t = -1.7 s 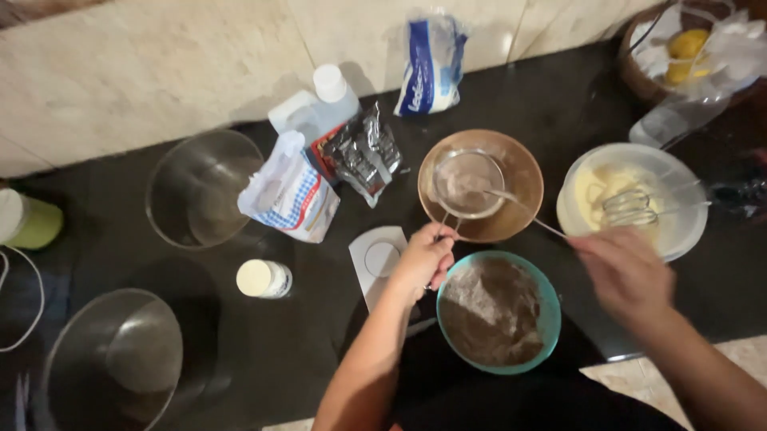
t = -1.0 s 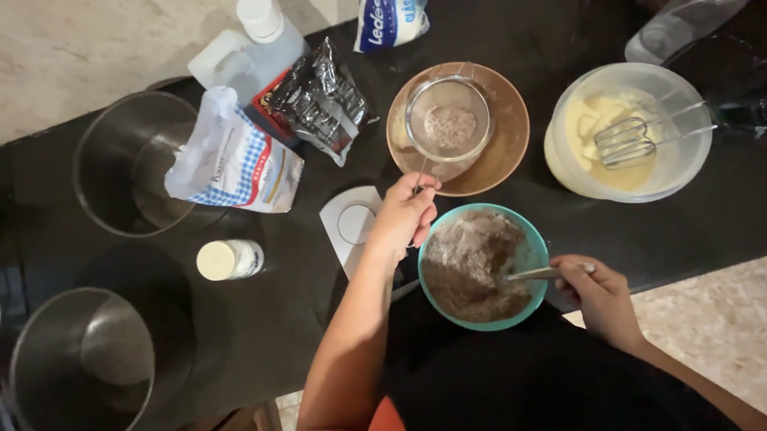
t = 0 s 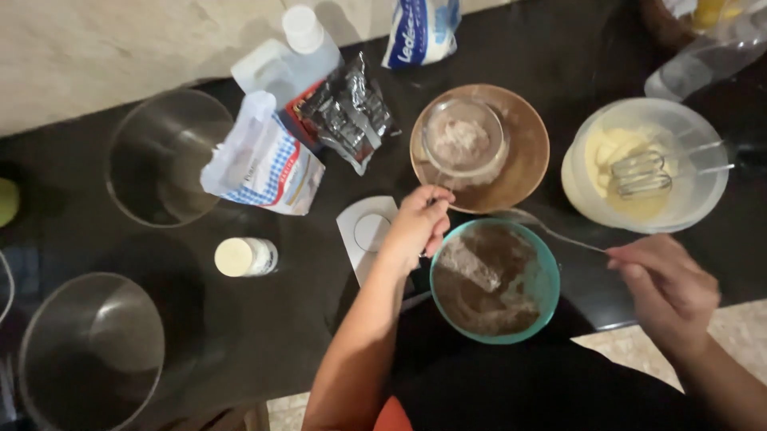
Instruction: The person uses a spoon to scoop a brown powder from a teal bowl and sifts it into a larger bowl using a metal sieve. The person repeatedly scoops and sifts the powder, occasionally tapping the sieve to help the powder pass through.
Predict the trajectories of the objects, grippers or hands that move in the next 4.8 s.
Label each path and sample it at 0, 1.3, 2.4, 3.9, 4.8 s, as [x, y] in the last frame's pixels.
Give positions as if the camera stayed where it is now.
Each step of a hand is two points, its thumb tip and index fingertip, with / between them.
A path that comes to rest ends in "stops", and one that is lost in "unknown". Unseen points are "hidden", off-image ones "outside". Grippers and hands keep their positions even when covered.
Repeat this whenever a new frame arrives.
metal sieve: [463, 136] [486, 149] [483, 139] [472, 146] [486, 136]
metal spoon: [562, 237] [550, 173] [534, 283] stops
left hand: [443, 202]/[451, 202] [459, 214]/[469, 218] [429, 145]/[449, 165] [433, 119]/[438, 94] [430, 120]/[437, 97]
right hand: [626, 262]/[614, 254] [573, 190]/[566, 182] [517, 211]/[509, 216] [510, 220]/[506, 228] [512, 219]/[504, 222]

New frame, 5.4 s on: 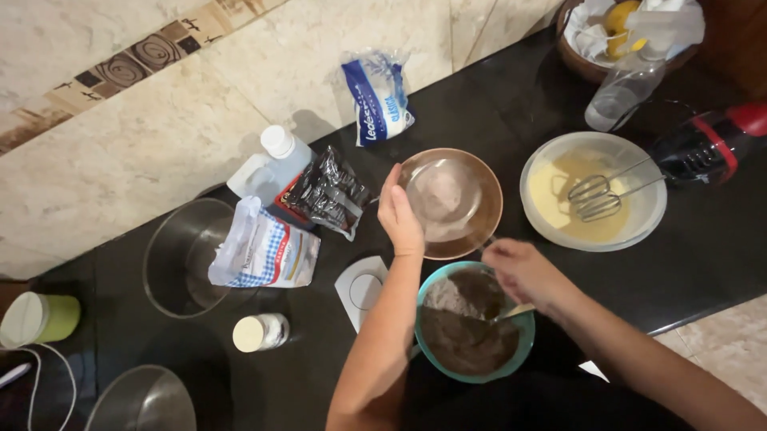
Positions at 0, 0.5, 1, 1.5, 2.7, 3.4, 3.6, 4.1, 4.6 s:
metal sieve: [442, 194] [438, 194] [439, 196] [442, 192] [426, 182] [412, 186] [414, 185] [416, 183] [422, 191]
metal spoon: [503, 316] [503, 316] [503, 316] [503, 316] [503, 316] [521, 304] [516, 324] [520, 336] [507, 268]
left hand: [393, 187]/[398, 167] [391, 185]/[395, 168] [393, 183]/[396, 166] [389, 186]/[392, 167] [445, 248]/[453, 246] [413, 248]/[422, 245] [415, 248]/[424, 245] [417, 245]/[427, 243] [421, 251]/[429, 249]
right hand: [487, 257]/[484, 263] [486, 258]/[483, 263] [485, 260]/[481, 267] [487, 256]/[483, 262] [541, 277]/[552, 268] [556, 313]/[543, 304] [558, 330]/[544, 324] [545, 330]/[536, 332] [566, 261]/[555, 260]

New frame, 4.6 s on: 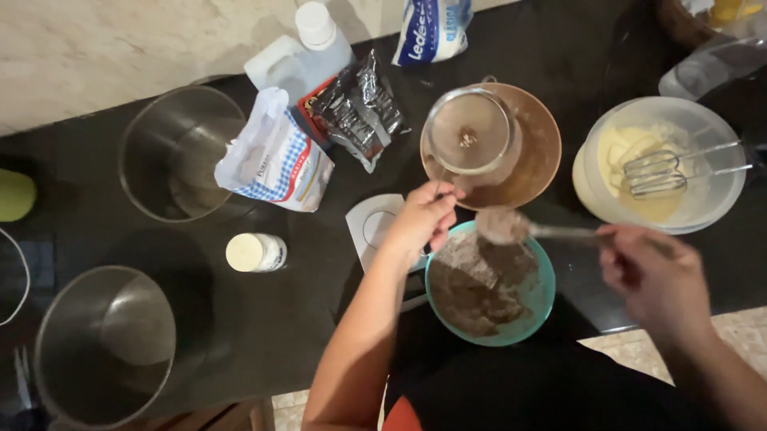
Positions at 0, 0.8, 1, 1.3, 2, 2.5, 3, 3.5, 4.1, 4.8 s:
metal sieve: [470, 131] [475, 120] [474, 121] [476, 121] [476, 117] [470, 131] [486, 132] [484, 121] [474, 121] [492, 134]
metal spoon: [561, 233] [532, 255] [517, 282] [509, 273] [538, 291] [555, 241] [556, 171] [546, 282] [535, 302] [552, 161]
left hand: [452, 199]/[461, 198] [456, 186]/[466, 188] [454, 187]/[463, 190] [457, 189]/[466, 190] [455, 186]/[465, 187] [453, 196]/[460, 198] [465, 200]/[474, 204] [463, 192]/[474, 191] [455, 191]/[466, 193] [469, 203]/[477, 206]
right hand: [615, 237]/[601, 235] [552, 269]/[534, 261] [544, 292]/[521, 288] [530, 288]/[506, 287] [558, 284]/[547, 289] [605, 235]/[591, 234] [602, 203]/[597, 197] [565, 288]/[551, 285] [553, 300]/[542, 300] [579, 185]/[572, 175]

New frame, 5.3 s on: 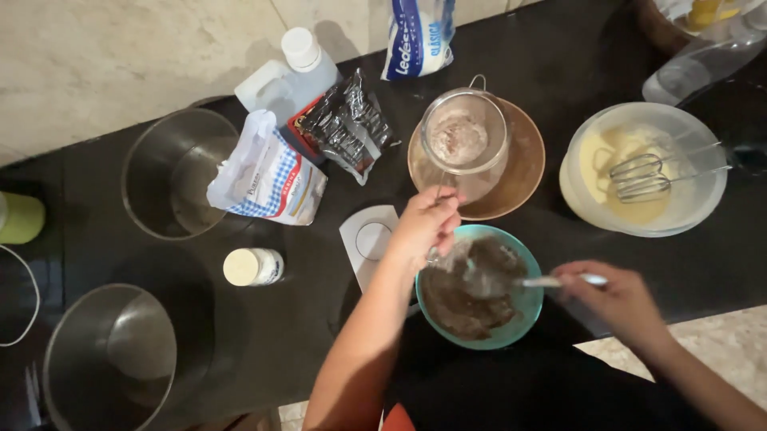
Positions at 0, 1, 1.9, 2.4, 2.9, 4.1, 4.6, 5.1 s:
metal sieve: [464, 131] [498, 142] [495, 144] [485, 152] [494, 143] [489, 147] stops
metal spoon: [535, 281] [519, 288] stops
left hand: [455, 201]/[462, 202] [435, 118]/[446, 93] [437, 120]/[451, 103] [438, 121]/[451, 103] [439, 121]/[451, 104] [437, 121]/[447, 101] stops
right hand: [564, 282]/[556, 276] [541, 221]/[529, 229] [540, 220]/[532, 230] [533, 225]/[524, 234] [539, 222]/[528, 230] [541, 224]/[529, 232] stops

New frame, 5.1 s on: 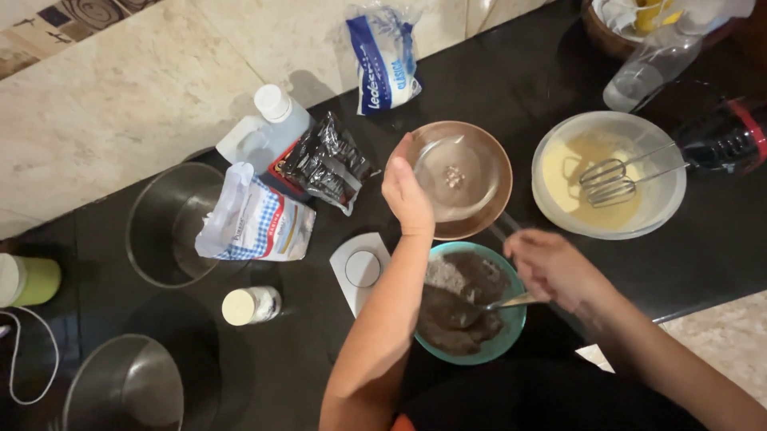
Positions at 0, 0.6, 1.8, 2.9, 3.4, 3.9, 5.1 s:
metal sieve: [455, 175] [469, 163] [429, 176] [434, 175] [426, 177] [434, 177] [438, 189]
metal spoon: [499, 304] [499, 304] [534, 344] [617, 291] [625, 276] [536, 283] [496, 222]
teal bowl: [466, 303] [466, 303] [466, 303] [500, 305] [427, 322] stops
left hand: [395, 157]/[409, 137] [401, 159]/[398, 149] [433, 234]/[445, 225] [437, 235]/[447, 222] [433, 233]/[443, 224] [438, 232]/[449, 221] [439, 245]/[445, 238]
right hand: [516, 245]/[507, 252] [521, 235]/[512, 245] [536, 367]/[525, 348] [568, 291]/[565, 270] [644, 271]/[622, 266] [566, 296]/[560, 291] [530, 248]/[519, 236]

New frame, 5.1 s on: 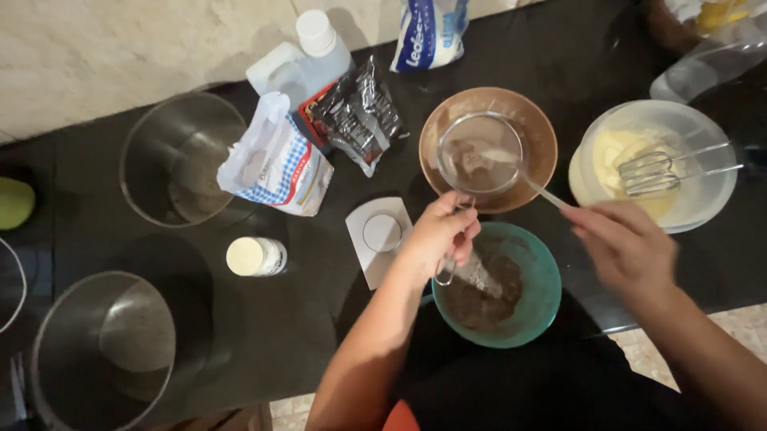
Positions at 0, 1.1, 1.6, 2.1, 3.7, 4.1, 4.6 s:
metal sieve: [481, 153] [469, 142] [471, 155] [467, 144] [477, 144] [471, 141] [481, 137]
metal spoon: [544, 194] [541, 293] [567, 203] [562, 254] hidden [624, 275] [670, 275]
teal bowl: [496, 285] [496, 285] [496, 285] [496, 285] [496, 285] [522, 283] [572, 287]
right hand: [577, 225]/[571, 210] [564, 280]/[553, 285] [628, 202]/[619, 203] [616, 272]/[599, 261] [669, 239]/[661, 259] [571, 272]/[565, 237] [626, 280]/[596, 234]

